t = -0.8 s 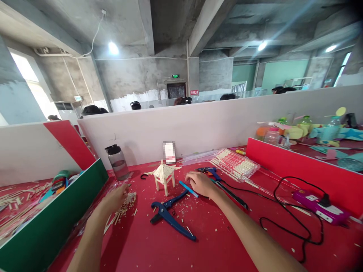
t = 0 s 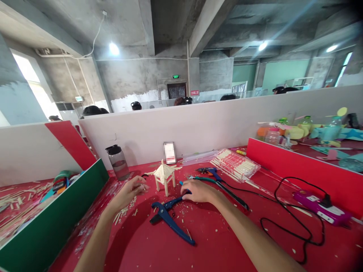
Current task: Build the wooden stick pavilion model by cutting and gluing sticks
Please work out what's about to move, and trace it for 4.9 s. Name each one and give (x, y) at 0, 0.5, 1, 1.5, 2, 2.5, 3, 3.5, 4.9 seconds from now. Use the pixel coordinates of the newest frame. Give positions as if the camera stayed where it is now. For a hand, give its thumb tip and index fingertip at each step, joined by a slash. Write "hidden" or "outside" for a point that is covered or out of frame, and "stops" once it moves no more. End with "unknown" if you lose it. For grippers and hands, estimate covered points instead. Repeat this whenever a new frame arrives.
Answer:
dark blue cutter: (167, 215) (159, 220) (159, 222) (158, 219) (163, 197) (163, 191) (163, 193) (164, 192) (163, 188)
short wooden stick: hidden (151, 193) (152, 192) (147, 191) (145, 181) (150, 183) (153, 184) stops
left hand: (145, 186)/(144, 184) (155, 191)/(151, 197) (156, 194)/(150, 202) (150, 193)/(143, 201) (146, 183)/(142, 193) (151, 185)/(150, 196) (156, 187)/(153, 199) stops
right hand: (183, 197)/(182, 196) (182, 207)/(181, 205) (170, 212)/(172, 201) (167, 234)/(162, 207) (166, 203)/(165, 197) (167, 197)/(163, 195) (167, 198)/(163, 198) (168, 197)/(164, 196) (170, 195)/(173, 202)

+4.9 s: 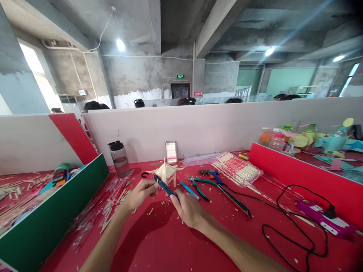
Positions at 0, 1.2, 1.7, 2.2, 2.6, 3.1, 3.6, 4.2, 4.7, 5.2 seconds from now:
dark blue cutter: (165, 187) (157, 211) (160, 217) (165, 221) stops
wooden stick pavilion model: (166, 172) (166, 172) (166, 172) (166, 172) (166, 172) (166, 172) (166, 176) (168, 180) stops
short wooden stick: (157, 182) (138, 178) (156, 193) (165, 200) (169, 195) (174, 184) (174, 185) (173, 188) stops
left hand: (160, 185)/(156, 196) (137, 180)/(135, 194) (157, 197)/(156, 208) (168, 202)/(165, 216) (171, 197)/(172, 211) (154, 180)/(150, 186) (161, 185)/(161, 185) (160, 186)/(159, 189) stops
right hand: (171, 195)/(174, 202) (164, 218)/(171, 209) (162, 231)/(168, 208) (169, 199)/(166, 199) (171, 194)/(171, 196) (176, 187)/(173, 186) (177, 184)/(174, 188) (174, 188)/(172, 192) (174, 192)/(171, 195) (175, 193)/(173, 196)

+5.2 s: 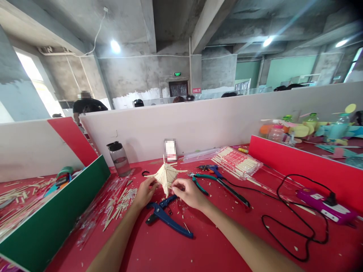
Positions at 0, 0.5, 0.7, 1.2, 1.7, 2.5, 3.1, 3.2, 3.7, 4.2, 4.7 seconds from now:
wooden stick pavilion model: (166, 177) (166, 177) (166, 177) (166, 177) (166, 176) (165, 173) (168, 171) stops
short wooden stick: (171, 186) (170, 187) (170, 187) (170, 187) (171, 184) (173, 180) (170, 176) stops
left hand: (159, 183)/(157, 187) (159, 183)/(159, 185) (159, 182)/(159, 185) (159, 182)/(158, 186) (160, 182)/(158, 187) (158, 183)/(158, 186) (165, 186)/(166, 177) (166, 186)/(167, 177) (167, 183)/(168, 178) stops
right hand: (173, 189)/(171, 192) (172, 189)/(171, 194) (172, 189)/(171, 194) (172, 189)/(171, 194) (172, 186)/(172, 191) (175, 179)/(174, 183) (172, 178)/(171, 178) stops

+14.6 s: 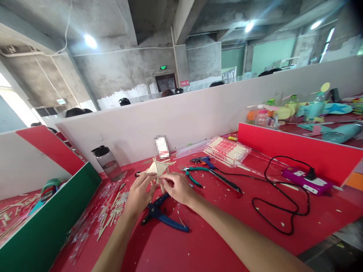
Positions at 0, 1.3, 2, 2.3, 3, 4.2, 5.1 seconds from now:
short wooden stick: (160, 178) (160, 179) (160, 179) (161, 184) hidden hidden (172, 185)
left hand: (156, 183)/(158, 179) (157, 183)/(158, 180) (157, 182)/(158, 179) (156, 183)/(158, 179) (155, 182)/(156, 178) (152, 193)/(154, 194) (153, 198)/(155, 201)
right hand: (164, 180)/(158, 179) (162, 180)/(160, 186) (160, 180)/(162, 183) (163, 185)/(165, 188) (172, 194)/(168, 196) (171, 191)/(167, 191) (176, 183)/(176, 184)

